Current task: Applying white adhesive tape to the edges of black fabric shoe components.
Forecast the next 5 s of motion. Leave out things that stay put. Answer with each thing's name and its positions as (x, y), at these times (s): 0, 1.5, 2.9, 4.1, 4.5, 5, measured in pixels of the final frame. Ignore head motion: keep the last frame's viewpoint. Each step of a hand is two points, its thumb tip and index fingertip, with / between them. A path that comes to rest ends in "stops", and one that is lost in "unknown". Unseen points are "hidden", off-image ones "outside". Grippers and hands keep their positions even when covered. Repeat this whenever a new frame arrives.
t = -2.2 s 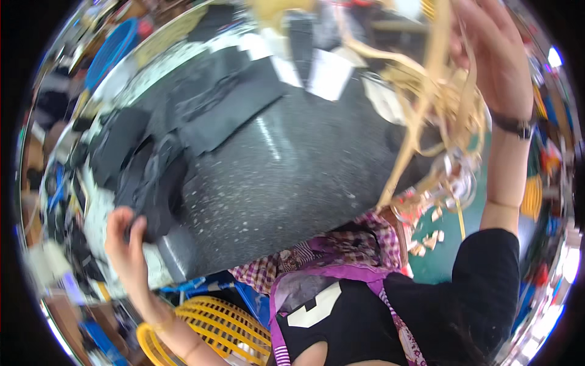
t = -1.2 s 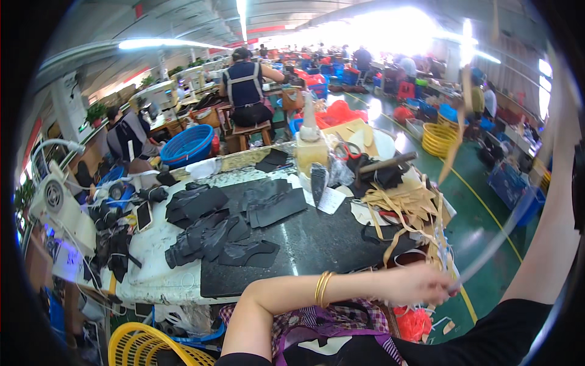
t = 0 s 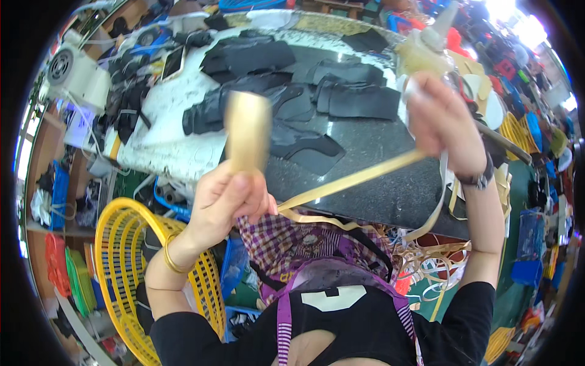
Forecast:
white adhesive tape strip with tan backing: (352, 180) (346, 154) (335, 177) (351, 183) (358, 181) (382, 177)
black fabric shoe piece: (302, 146) (302, 146) (319, 169) (341, 189) (346, 182) (348, 166)
left hand: (231, 176)/(252, 197) (336, 152)/(342, 137) (303, 219)/(313, 198) (304, 221)/(312, 195) (317, 228)/(340, 182) (326, 201)/(338, 168)
right hand: (414, 93)/(406, 96) (350, 169)/(346, 147) (351, 193)/(340, 153) (374, 184)/(378, 177) (370, 178)/(375, 179) (370, 178)/(373, 155)

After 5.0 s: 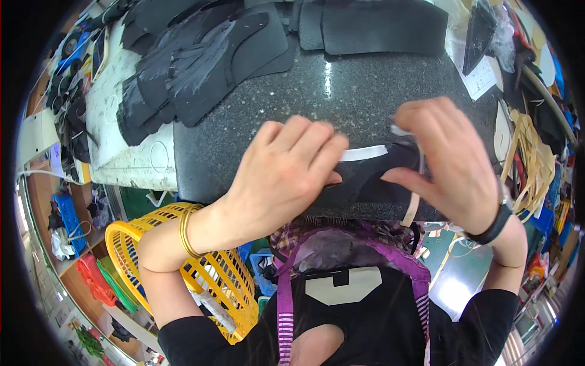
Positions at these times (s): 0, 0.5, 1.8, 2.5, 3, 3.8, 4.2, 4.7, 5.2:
white adhesive tape strip with tan backing: (420, 165) (402, 206) hidden hidden hidden (392, 205) (415, 186) (408, 199) (400, 210)
black fabric shoe piece: (366, 178) (359, 215) (333, 198) (332, 195) (334, 197) (360, 205) (365, 204) (362, 201) (348, 194)
left hand: (334, 193)/(348, 144) (348, 222)/(342, 216) (295, 198)/(301, 186) (310, 219)/(309, 202) (321, 228)/(314, 207) (341, 219)/(357, 190) (347, 222)/(361, 186) (351, 215)/(366, 187) (315, 244)/(319, 213)
right hand: (400, 159)/(407, 126) (401, 218)/(389, 191) (374, 209)/(369, 204) (371, 208)/(366, 201) (372, 208)/(367, 202) (404, 193)/(399, 192) (406, 190)/(394, 166) (416, 185)/(411, 185) (406, 202)/(396, 194)

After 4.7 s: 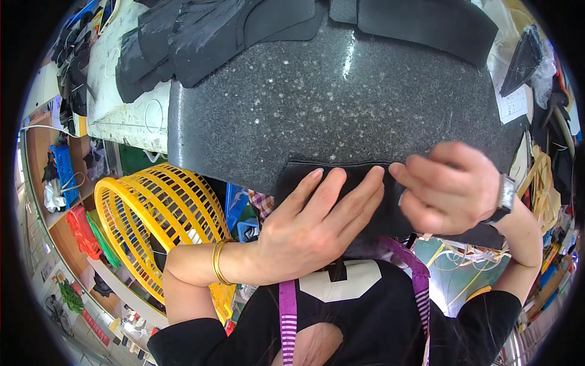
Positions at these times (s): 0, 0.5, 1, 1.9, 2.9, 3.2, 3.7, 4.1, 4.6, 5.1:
white adhesive tape strip with tan backing: (411, 209) (401, 218) hidden (434, 95) (365, 144) (338, 160) (337, 157) (354, 161) (389, 146) (374, 142)
black fabric shoe piece: (361, 199) (349, 189) (423, 51) (409, 15) stops
black fabric shoe piece: (229, 33) (229, 33) (229, 33) (365, 175) (314, 183) (350, 181) (346, 178) (356, 180) (368, 181) (366, 176)
left hand: (347, 213)/(369, 185) (304, 236)/(313, 206) (397, 59)/(393, 31) (338, 152)/(347, 122) (267, 174)/(276, 164) (286, 198)/(307, 177) (290, 201)/(305, 181) (297, 199)/(310, 177) (344, 215)/(373, 139) (336, 213)/(362, 152)
right hand: (422, 195)/(418, 195) (408, 211)/(401, 201) unknown

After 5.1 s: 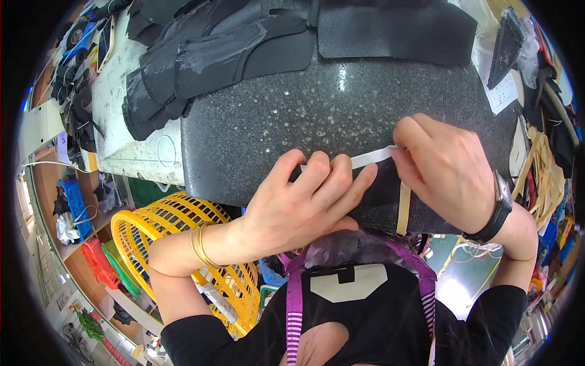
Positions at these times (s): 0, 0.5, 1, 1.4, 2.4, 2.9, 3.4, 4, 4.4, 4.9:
white adhesive tape strip with tan backing: (379, 156) (385, 155) (400, 165) (383, 157) (391, 127) (410, 192) (407, 172) (416, 221) (421, 214) (427, 205)
black fabric shoe piece: (375, 188) (370, 199) (377, 203) (376, 192) (373, 181) (367, 211) (368, 204) (357, 188) (356, 187) (389, 183)
left hand: (351, 224)/(369, 165) (361, 184)/(380, 137) (360, 182)/(378, 152) (347, 191)/(365, 169) (350, 178)/(358, 170) (359, 205)/(359, 186) (345, 218)/(337, 191) (305, 187)/(329, 165) (304, 189)/(317, 169) (354, 209)/(369, 184)
right hand: (403, 152)/(410, 145) (398, 178)/(394, 166) (406, 173)/(417, 161) (392, 169)/(396, 158) (394, 130)/(408, 116) (403, 205)/(416, 186) (397, 229)/(408, 172) (406, 190)/(411, 182) (405, 202)/(411, 202) (433, 184)/(435, 182)

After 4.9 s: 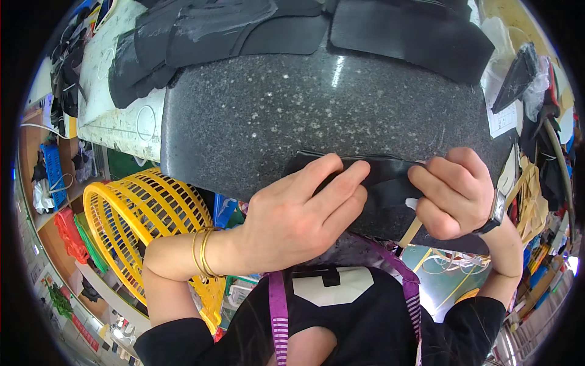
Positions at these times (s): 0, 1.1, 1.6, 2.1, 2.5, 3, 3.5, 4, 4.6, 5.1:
white adhesive tape strip with tan backing: (413, 215) (438, 222) (518, 205) (460, 158) (400, 174) (319, 160) (308, 155) (337, 170) (360, 163) (388, 193)
black fabric shoe piece: (377, 188) (359, 187) (412, 35) stops
black fabric shoe piece: (238, 32) (238, 32) (212, 48) (339, 195) (335, 183) (309, 182) (310, 184) (323, 185) (341, 190) (354, 204)
left hand: (337, 209)/(356, 186) (324, 175)/(349, 142) (295, 7)/outside (270, 191)/(283, 148) (346, 114)/(382, 76) (272, 188)/(291, 171) (266, 185)/(291, 171) (268, 185)/(291, 167) (292, 219)/(319, 156) (331, 200)/(348, 169)
right hand: (421, 195)/(425, 193) (431, 221)/(446, 207) (534, 173)/(543, 148) (460, 133)/(445, 84) (389, 144)/(373, 97) (331, 164)/(314, 116) (315, 156)/(314, 125) (348, 219)/(375, 193) (383, 164)/(392, 158) (382, 211)/(390, 185)

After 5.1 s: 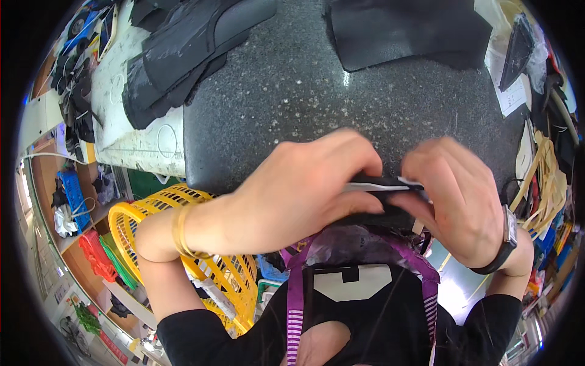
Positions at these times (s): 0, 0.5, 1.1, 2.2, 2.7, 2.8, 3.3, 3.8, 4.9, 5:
white adhesive tape strip with tan backing: (411, 183) (438, 234) (413, 182) (438, 185) (442, 222) (468, 226) (567, 240) (484, 131) (364, 170) (351, 156)
black fabric shoe piece: (379, 197) (371, 220) (376, 201) (383, 187) (386, 199) (385, 199) (434, 29) (411, 37) stops
black fabric shoe piece: (201, 41) (201, 41) (201, 41) (201, 41) (201, 41) (201, 41) (201, 41) (198, 55) (350, 187) (357, 188)
left hand: (358, 195)/(370, 164) (367, 243)/(351, 235) (325, 198)/(344, 180) (345, 224)/(367, 179) (353, 217)/(376, 197) (357, 238)/(371, 203) (403, 70)/(413, 41) (184, 56)/(175, 45) (318, 203)/(329, 182) (321, 207)/(333, 184)
right hand: (407, 202)/(412, 175) (422, 241)/(427, 215) (402, 202)/(402, 164) (417, 197)/(429, 177) (440, 197)/(446, 197) (437, 193)/(443, 199) unknown

